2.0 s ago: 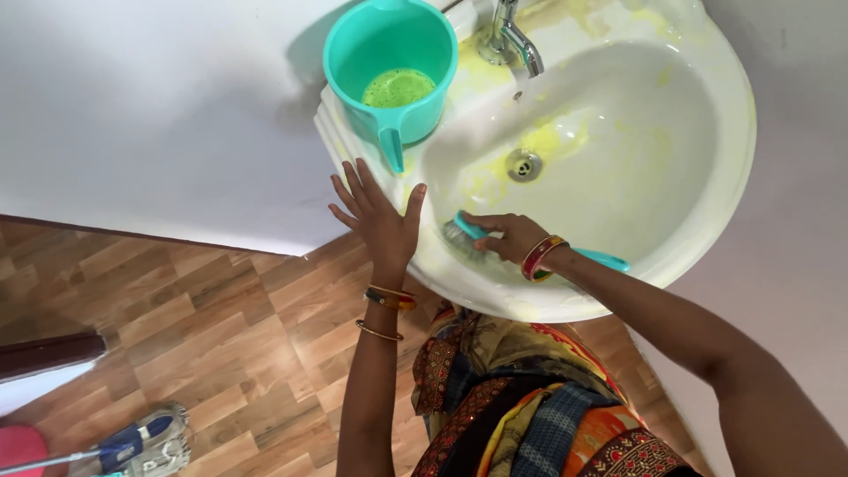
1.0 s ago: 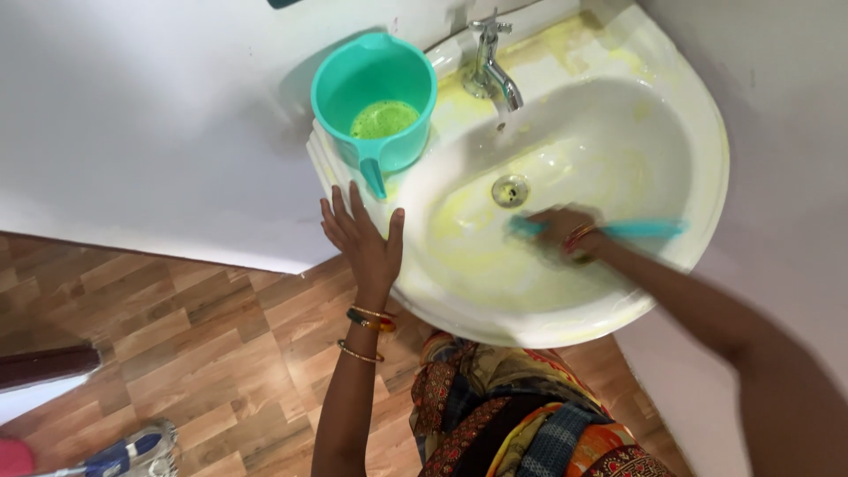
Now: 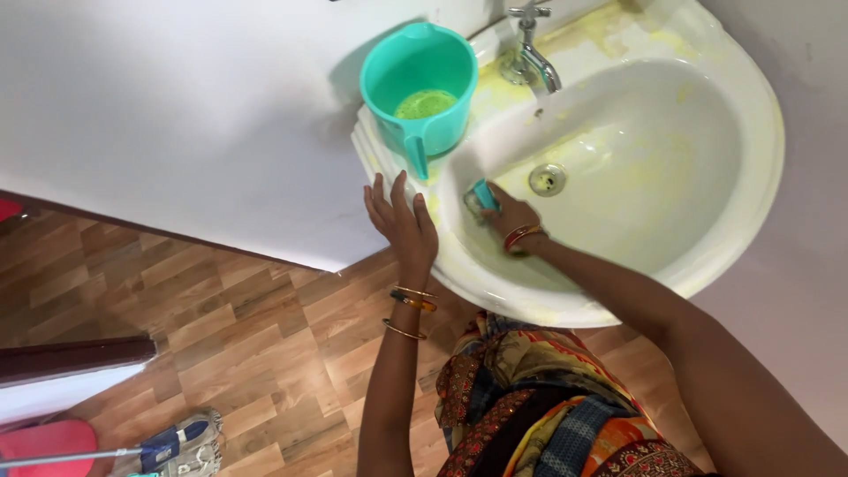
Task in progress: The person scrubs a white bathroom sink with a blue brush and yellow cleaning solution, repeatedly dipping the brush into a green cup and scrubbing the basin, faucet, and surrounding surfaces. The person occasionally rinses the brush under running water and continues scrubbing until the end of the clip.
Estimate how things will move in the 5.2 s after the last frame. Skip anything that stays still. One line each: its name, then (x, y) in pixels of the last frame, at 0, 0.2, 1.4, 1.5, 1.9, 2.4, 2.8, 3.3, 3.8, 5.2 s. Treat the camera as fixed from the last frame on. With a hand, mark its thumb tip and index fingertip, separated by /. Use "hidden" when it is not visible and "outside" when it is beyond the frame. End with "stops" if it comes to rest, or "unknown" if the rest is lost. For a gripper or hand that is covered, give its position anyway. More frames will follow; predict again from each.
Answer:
turquoise long-handled scrub brush: (514, 231) (559, 243) (540, 175) (541, 178) (566, 161) (617, 124) (632, 110) (701, 104) (719, 134) (664, 135)
left hand: (419, 197)/(404, 176) (414, 194)/(398, 175) (425, 193)/(402, 178) (425, 194)/(402, 178) (424, 194)/(401, 179) (439, 193)/(395, 178) (438, 200)/(400, 185) (436, 199)/(396, 183) (439, 193)/(395, 175) (437, 210)/(399, 198)
right hand: (500, 212)/(497, 186) (505, 252)/(492, 229) (503, 188)/(497, 169) (499, 188)/(493, 170) (520, 176)/(501, 167) (567, 131)/(546, 123) (584, 126)/(564, 118) (649, 117)/(621, 100) (675, 172)/(671, 163) (616, 146)/(600, 120)

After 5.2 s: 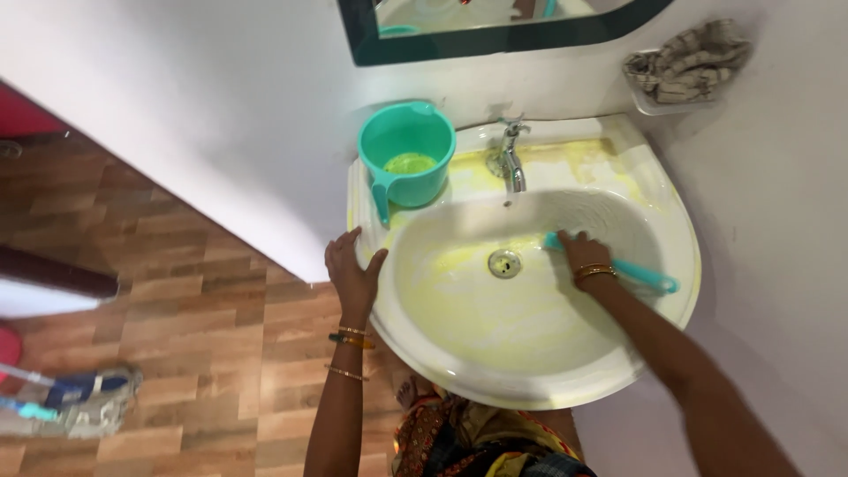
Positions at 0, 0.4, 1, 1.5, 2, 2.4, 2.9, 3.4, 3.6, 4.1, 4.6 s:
turquoise long-handled scrub brush: (610, 264) (482, 302) (484, 315) (604, 285) (630, 242) (592, 266) (507, 312) (524, 284) (536, 297) (470, 291) (516, 294)
left hand: (386, 252)/(358, 230) (398, 251)/(355, 226) (398, 257)/(358, 231) (400, 260)/(362, 237) (401, 275)/(364, 240) (399, 272)/(366, 238) (400, 270)/(369, 237) (401, 262)/(366, 234) (399, 256)/(365, 234) (393, 247)/(368, 237) (364, 252)/(365, 238)
right hand: (569, 258)/(561, 232) (448, 299)/(452, 282) (460, 319)/(455, 300) (542, 304)/(540, 291) (582, 278)/(584, 269) (553, 301)/(539, 281) (484, 324)/(471, 306) (479, 296)/(478, 283) (511, 328)/(489, 316) (442, 307)/(427, 289) (488, 334)/(465, 320)

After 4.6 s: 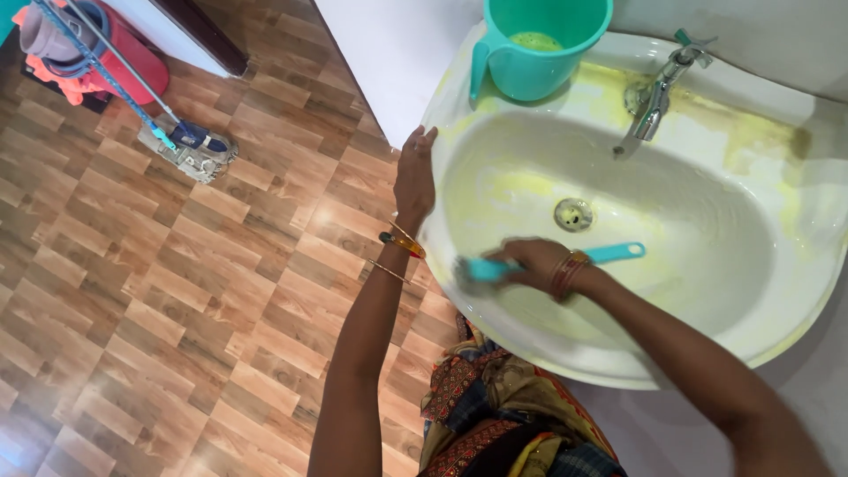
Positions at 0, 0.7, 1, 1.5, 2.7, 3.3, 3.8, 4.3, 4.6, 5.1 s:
turquoise long-handled scrub brush: (553, 261) (556, 260) (557, 269) (567, 299) (487, 266) (546, 242) (556, 177) (647, 78) (547, 130) (535, 117)
green plastic mug with handle: (543, 38) (543, 38) (543, 38) (543, 38) (516, 51) (430, 51) (485, 153) (409, 121) (388, 134) (385, 139)
left hand: (420, 140)/(431, 129) (440, 148)/(445, 132) (446, 157)/(443, 133) (407, 151)/(423, 131) (469, 38)/(474, 22) (388, 55)/(386, 5) (459, 131)/(476, 83) (356, 112)/(358, 89) (328, 134)/(329, 113) (324, 147)/(324, 133)
right hand: (499, 283)/(486, 259) (487, 277)/(473, 255) (487, 257)/(487, 221) (493, 305)/(476, 277) (467, 240)/(437, 195) (504, 203)/(502, 176) (492, 175)/(491, 168) (549, 52)/(534, 38) (510, 108)/(499, 99) (502, 104)/(502, 82)

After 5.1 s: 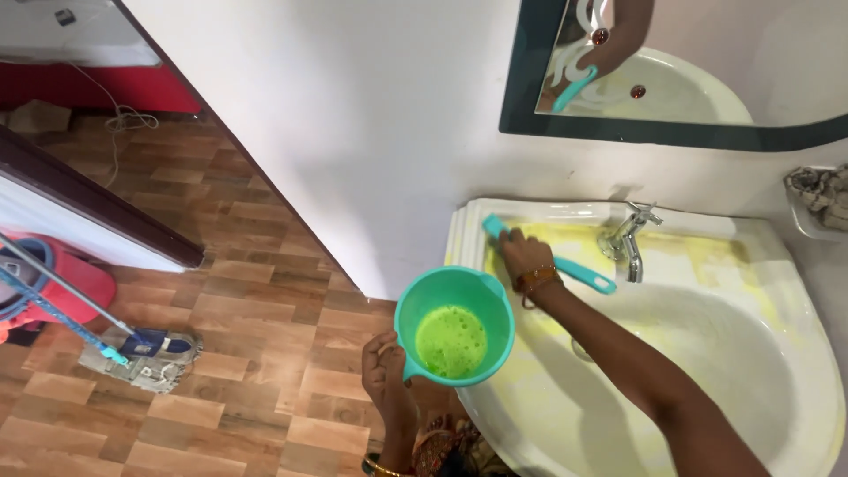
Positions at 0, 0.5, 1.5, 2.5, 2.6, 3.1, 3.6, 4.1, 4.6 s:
turquoise long-handled scrub brush: (549, 260) (553, 254) (585, 272) (633, 310) (633, 287) (602, 328) (611, 339) (615, 339) (585, 316)
green plastic mug with handle: (454, 326) (445, 302) (446, 283) (529, 208) (534, 214) (522, 216) stops
left hand: (397, 346)/(394, 332) (389, 328)/(387, 318) (385, 310)/(386, 302) (492, 222)/(482, 207) (494, 217)/(487, 203) (482, 251)/(465, 230) (477, 300)/(443, 268) (491, 305)/(448, 266) (492, 302)/(449, 264)
right hand: (516, 253)/(510, 235) (521, 249)/(521, 234) (537, 266)/(537, 260) (599, 287)/(600, 256) (599, 284)/(602, 248) (563, 292)/(582, 268) (567, 307)/(584, 286) (566, 310)/(587, 294) (530, 304)/(544, 291)

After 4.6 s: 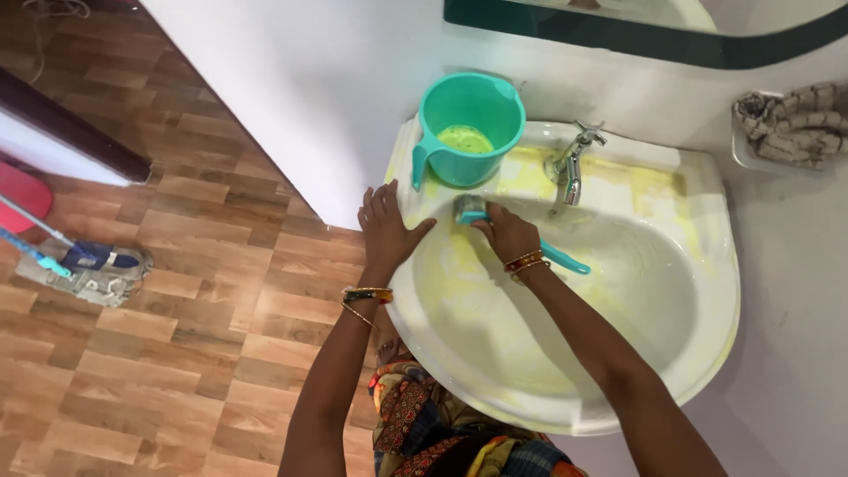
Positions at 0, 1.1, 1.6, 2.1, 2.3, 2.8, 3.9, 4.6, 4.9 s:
turquoise long-handled scrub brush: (526, 241) (513, 294) (543, 328) (528, 339) (637, 328) (611, 338) (535, 336) (539, 332) (584, 344)
left hand: (434, 222)/(392, 182) (429, 213)/(396, 182) (431, 204)/(396, 174) (430, 201)/(396, 176) (434, 205)/(396, 176) (443, 220)/(398, 173) stops
right hand: (474, 228)/(490, 216) (485, 272)/(483, 251) (484, 306)/(484, 286) (474, 328)/(474, 312) (563, 322)/(570, 307) (540, 358)/(533, 333) (493, 352)/(476, 330) (497, 361)/(474, 336) (527, 383)/(500, 358)

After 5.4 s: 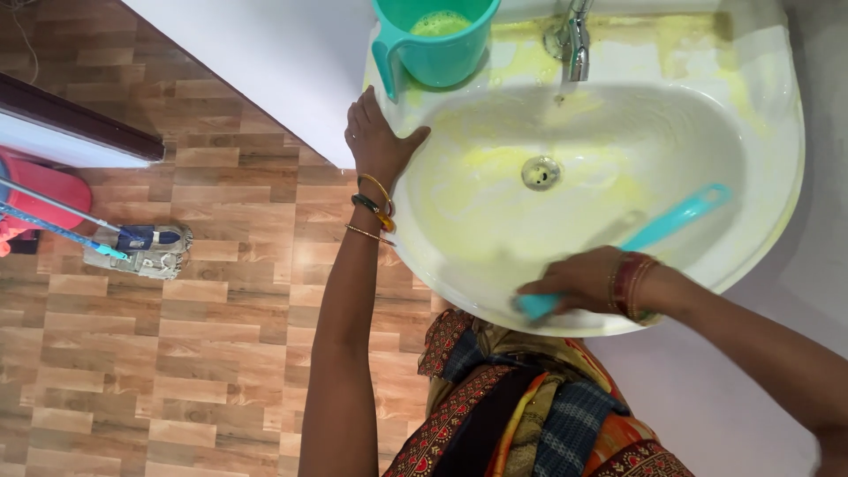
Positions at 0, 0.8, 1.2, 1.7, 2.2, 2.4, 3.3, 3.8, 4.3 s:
turquoise long-handled scrub brush: (625, 248) (699, 368) (571, 378) (778, 361) (816, 327) (828, 316) (769, 387) outside (812, 51)
left hand: (426, 133)/(370, 88) (432, 127)/(373, 80) (434, 124)/(376, 75) (437, 127)/(382, 77) (430, 133)/(375, 82) (440, 149)/(402, 92) (626, 336)/(643, 290) (686, 293)/(714, 246) (657, 313)/(644, 267)
right hand: (539, 314)/(505, 295) (637, 292)/(663, 248) (527, 312)/(527, 267) (735, 281)/(762, 254) (759, 250)/(770, 228) (761, 266)/(782, 215) (721, 311)/(714, 259) (816, 168)/(830, 109) (758, 41)/outside

